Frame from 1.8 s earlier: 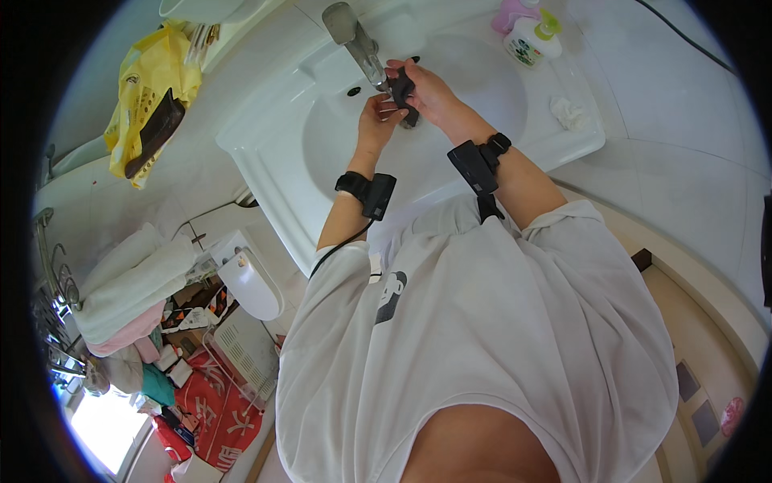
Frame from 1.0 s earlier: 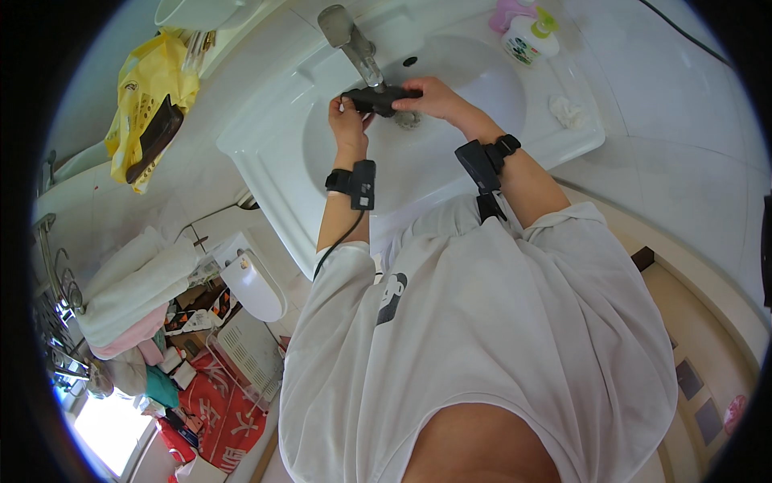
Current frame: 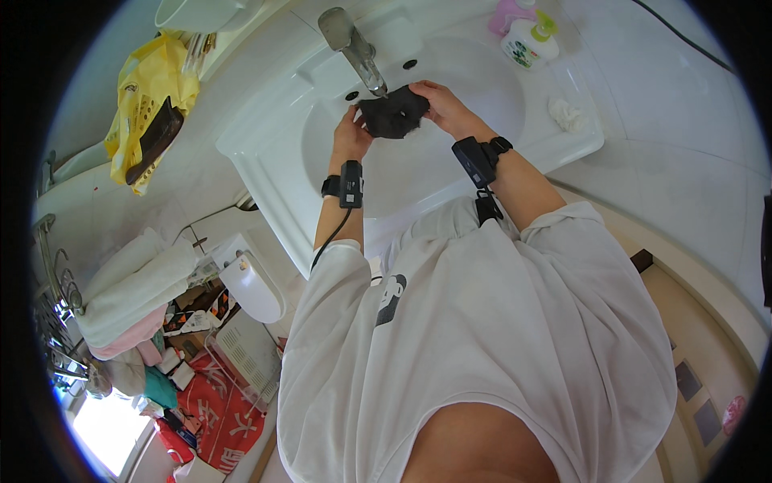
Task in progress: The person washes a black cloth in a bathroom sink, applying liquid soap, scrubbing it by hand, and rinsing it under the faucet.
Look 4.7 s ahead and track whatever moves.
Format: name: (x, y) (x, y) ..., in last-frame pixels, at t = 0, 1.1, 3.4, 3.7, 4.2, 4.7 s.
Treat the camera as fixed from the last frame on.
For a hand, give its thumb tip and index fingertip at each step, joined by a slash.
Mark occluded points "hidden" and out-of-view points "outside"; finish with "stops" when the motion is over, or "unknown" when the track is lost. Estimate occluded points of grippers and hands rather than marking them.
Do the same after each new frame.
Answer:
black cloth: (392, 114) (389, 92) (401, 102) (391, 101) (394, 99) (380, 106)
left hand: (352, 105)/(367, 98) (400, 87)/(390, 72) (379, 106)/(376, 99) (359, 96)/(359, 94) (381, 101)/(371, 100) (333, 97)/(335, 99)
right hand: (412, 87)/(408, 90) (398, 80)/(385, 86) (408, 72)/(400, 87) (401, 91)/(400, 96) (405, 99)/(406, 86) (414, 85)/(407, 73)

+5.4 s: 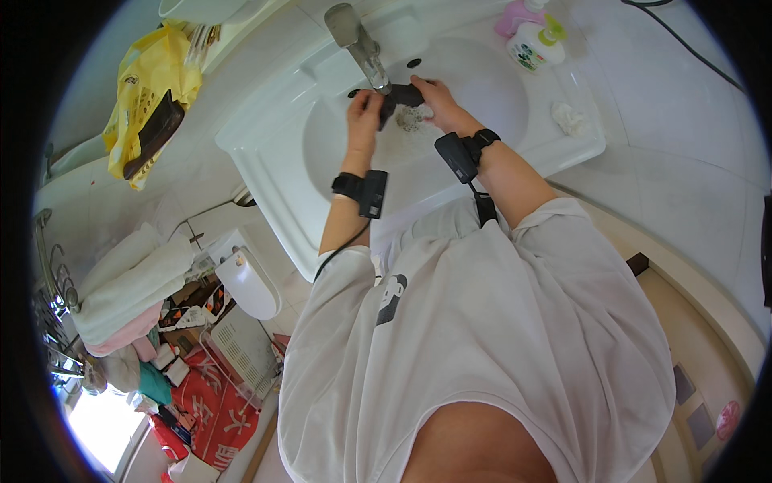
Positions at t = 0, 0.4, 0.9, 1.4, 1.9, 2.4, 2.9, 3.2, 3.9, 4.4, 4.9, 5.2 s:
black cloth: (399, 98) (392, 110) (392, 107) (393, 103) (388, 106) (396, 113) (386, 103) (396, 100) (391, 101) (407, 114) (402, 101) (412, 102)
left hand: (385, 91)/(387, 96) (387, 86)/(381, 82) (382, 81)/(378, 72) (369, 87)/(367, 89) (370, 96)/(369, 95) (384, 95)/(381, 90) (365, 92)/(357, 94) (381, 112)/(370, 103) (360, 93)/(366, 93) (391, 97)/(390, 103) (377, 85)/(378, 93) (419, 89)/(412, 95)
right hand: (415, 85)/(419, 77) (400, 85)/(384, 90) (389, 84)/(376, 90) (403, 84)/(407, 87) (403, 78)/(397, 85) (395, 96)/(398, 90) (408, 81)/(410, 78) (409, 70)/(409, 66) (409, 83)/(408, 85) (411, 87)/(412, 93) (416, 75)/(403, 83) (415, 86)/(396, 94)

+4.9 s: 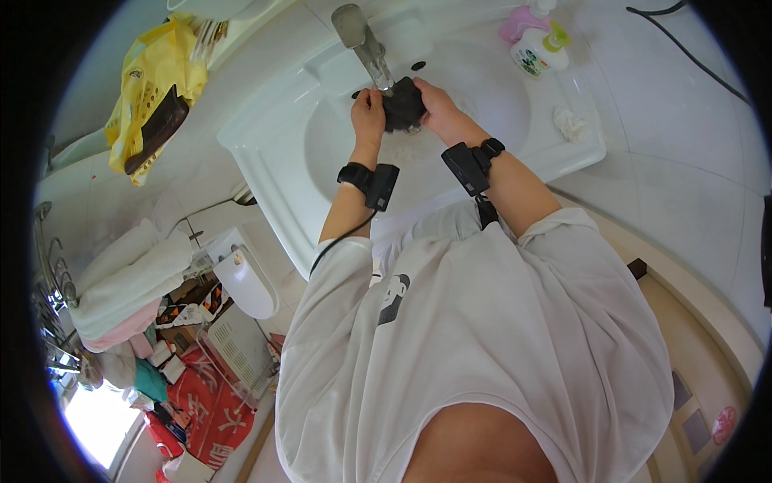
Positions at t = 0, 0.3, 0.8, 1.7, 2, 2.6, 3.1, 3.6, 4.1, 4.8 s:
black cloth: (403, 105) (413, 106) (389, 107) (432, 154) (433, 147) (384, 145) (401, 169) (381, 113) stops
left hand: (378, 90)/(379, 97) (420, 94)/(413, 100) (377, 87)/(381, 80) (434, 162)/(430, 144) (436, 147)/(426, 136) (371, 148)/(373, 131) (388, 172)/(388, 162) (366, 102)/(355, 112) (368, 100)/(361, 109) (364, 107)/(360, 116)
right hand: (417, 80)/(403, 87) (415, 90)/(397, 98) (396, 87)/(384, 90) (452, 98)/(444, 98) (456, 100)/(447, 100) (457, 102)/(448, 101) (452, 104)/(443, 103) (455, 104)/(445, 103) (448, 102)/(437, 102) (443, 100)/(430, 101)

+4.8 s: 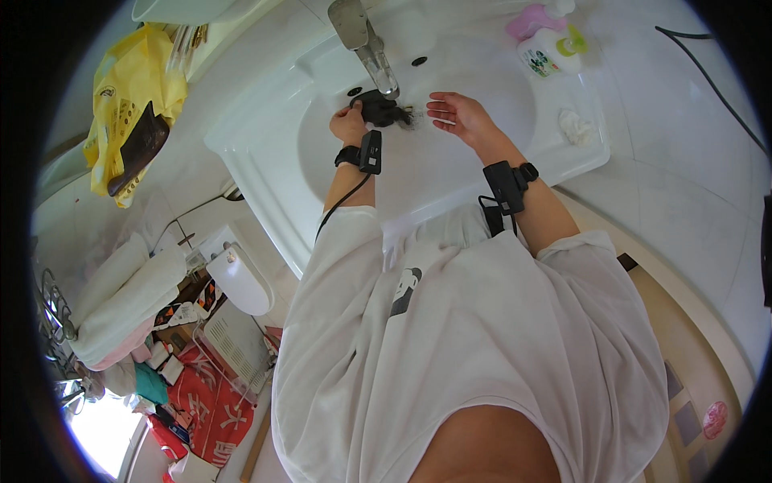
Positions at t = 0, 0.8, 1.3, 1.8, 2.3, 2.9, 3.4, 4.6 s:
black cloth: (380, 110) (399, 87) (433, 84) (410, 73) (393, 39) (471, 134) (434, 169) (305, 85)
left hand: (360, 101)/(355, 110) (387, 80)/(377, 87) (428, 106)/(426, 90) (399, 111)/(403, 106) (402, 113)/(406, 109) (423, 130)/(423, 121) (429, 173)/(430, 156) (327, 92)/(318, 77)
right hand: (446, 97)/(432, 98) (455, 99)/(443, 97) (436, 84)/(432, 80) (413, 73)/(413, 64) (414, 56)/(401, 46) (488, 156)/(483, 145) (440, 164)/(431, 159) (444, 135)/(436, 130)

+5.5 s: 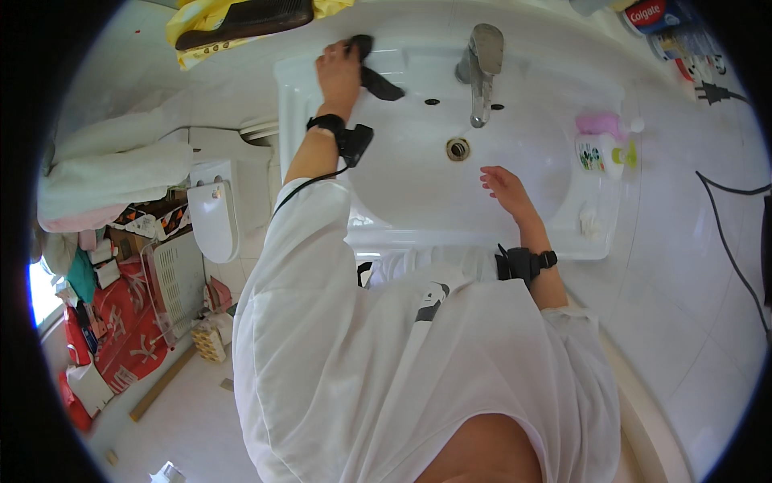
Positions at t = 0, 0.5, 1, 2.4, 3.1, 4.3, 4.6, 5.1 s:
black cloth: (368, 69) (328, 168) (408, 195) (486, 134) (489, 84) (464, 56) (485, 100) (467, 136)
left hand: (365, 59)/(368, 45) (318, 179)/(321, 159) (398, 206)/(400, 201) (495, 140)/(492, 117) (470, 122)/(463, 91) (473, 129)/(470, 92) (460, 125)/(444, 91) (472, 126)/(469, 125)
right hand: (488, 179)/(482, 175) (484, 178)/(477, 174) (501, 176)/(495, 170) (486, 116)/(475, 117) (473, 99)/(495, 71) (472, 53)/(465, 48) (490, 89)/(488, 87) (477, 119)/(471, 117)

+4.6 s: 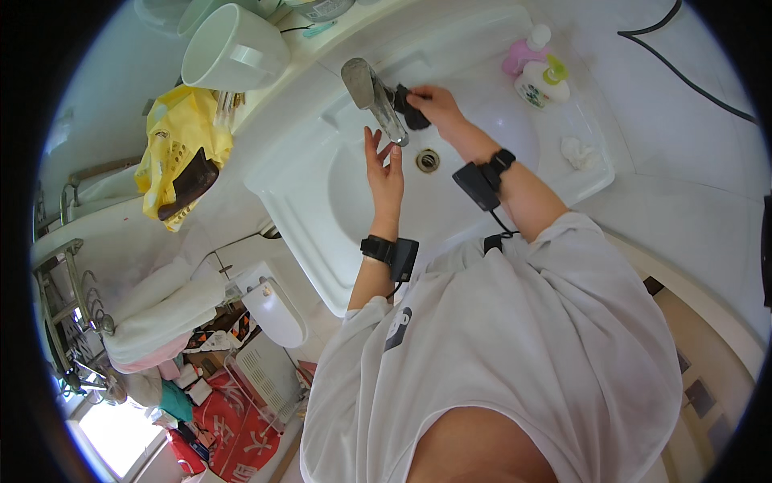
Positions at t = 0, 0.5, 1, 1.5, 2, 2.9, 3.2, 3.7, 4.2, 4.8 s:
black cloth: (411, 109) (421, 147) (425, 141) (418, 140) (399, 150) (420, 149) (412, 141) (425, 150) (423, 139) (423, 151)
left hand: (396, 148)/(367, 130) (415, 138)/(415, 138) (428, 139)/(414, 120) (423, 141)/(415, 125) (371, 136)/(392, 129) (396, 146)/(401, 143) (378, 152)/(383, 150) (407, 148)/(398, 135) (396, 142)/(402, 143) (403, 138)/(413, 135)
right hand: (408, 98)/(407, 96) (423, 126)/(417, 128) (424, 115)/(410, 122) (422, 123)/(410, 132) (409, 141)/(405, 142) (430, 130)/(430, 125) (434, 110)/(426, 110) (412, 134)/(404, 134) (422, 124)/(418, 123) (439, 129)/(434, 131)

